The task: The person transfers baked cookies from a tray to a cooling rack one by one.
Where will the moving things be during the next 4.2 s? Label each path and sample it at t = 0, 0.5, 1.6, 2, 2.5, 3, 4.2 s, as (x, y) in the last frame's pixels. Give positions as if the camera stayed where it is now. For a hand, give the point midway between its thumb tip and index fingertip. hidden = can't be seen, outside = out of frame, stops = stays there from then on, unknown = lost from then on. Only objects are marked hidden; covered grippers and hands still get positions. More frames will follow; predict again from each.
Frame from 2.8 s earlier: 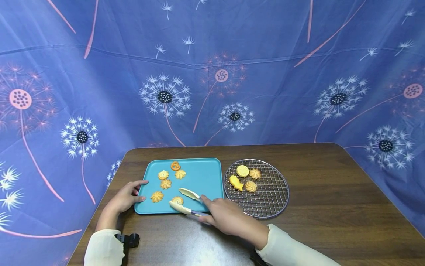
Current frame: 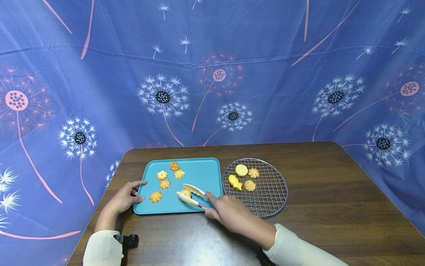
metal tongs with cream tips: (199, 199) (204, 198) (230, 196) (243, 195) (253, 194) (268, 189) (276, 189)
flower cookie with dark dot: (185, 194) (190, 193) (215, 189) (227, 185) (238, 184) (253, 180) (262, 181)
right hand: (210, 204) (215, 203) (241, 203) (255, 202) (266, 201) (279, 198) (288, 197)

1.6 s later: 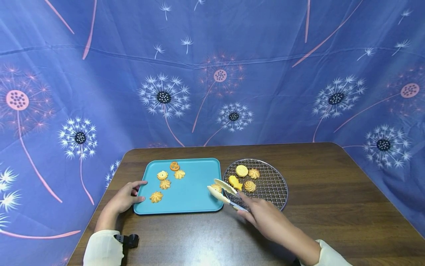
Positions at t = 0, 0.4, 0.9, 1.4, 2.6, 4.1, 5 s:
metal tongs with cream tips: (231, 197) (244, 196) (254, 195) (268, 190) (276, 190) (230, 187) (207, 189)
flower cookie with dark dot: (216, 189) (228, 186) (239, 184) (254, 180) (263, 182) stops
right hand: (242, 204) (255, 202) (267, 202) (280, 198) (289, 198) (241, 193) (216, 192)

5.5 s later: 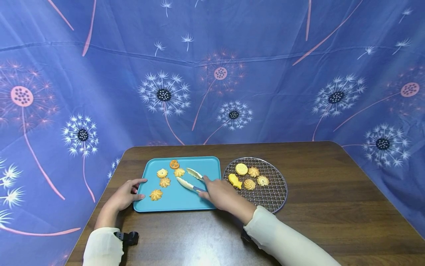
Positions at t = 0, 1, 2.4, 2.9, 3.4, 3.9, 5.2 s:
metal tongs with cream tips: (197, 184) (190, 180) (199, 184) (203, 184) (207, 188) (212, 189) (238, 196)
yellow star-shaped cookie: (179, 172) (179, 172) (185, 174) (189, 174) (192, 176) (197, 178) (219, 182)
right hand: (204, 186) (198, 184) (207, 187) (213, 189) (218, 191) (223, 194) (249, 202)

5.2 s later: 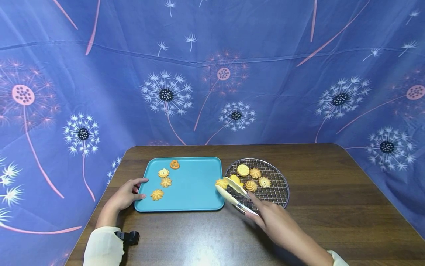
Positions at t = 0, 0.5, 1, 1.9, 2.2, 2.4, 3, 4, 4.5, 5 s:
metal tongs with cream tips: (240, 198) (252, 203) (260, 209) (262, 210) (261, 209) (261, 208) (247, 204) (213, 197) (204, 196) (195, 194)
yellow star-shaped cookie: (221, 184) (233, 189) (241, 195) stops
right hand: (251, 205) (264, 211) (273, 218) (274, 220) (274, 219) (273, 217) (259, 212) (224, 201) (215, 199) (205, 198)

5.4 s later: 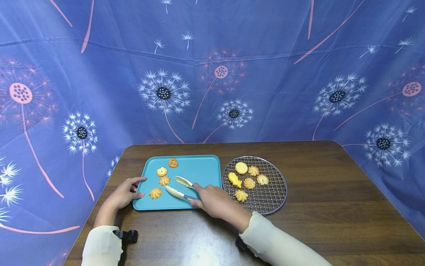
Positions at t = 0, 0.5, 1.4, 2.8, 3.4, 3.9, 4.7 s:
metal tongs with cream tips: (187, 191) (180, 188) (178, 187) (190, 191) (201, 195) (216, 197) (243, 199)
golden ridged cookie: (164, 180) (164, 180) (165, 181) (174, 183) (185, 185) (198, 185) (225, 185)
right hand: (195, 195) (188, 192) (186, 192) (199, 195) (212, 199) (227, 202) (255, 206)

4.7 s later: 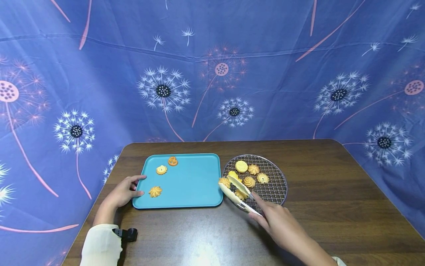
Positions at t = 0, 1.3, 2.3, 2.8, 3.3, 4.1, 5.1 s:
metal tongs with cream tips: (243, 197) (274, 209) (242, 201) (220, 193) (207, 187) (188, 175) (187, 172)
golden ridged cookie: (224, 183) (255, 195) stops
right hand: (254, 205) (287, 219) (253, 208) (231, 197) (217, 190) (197, 179) (194, 176)

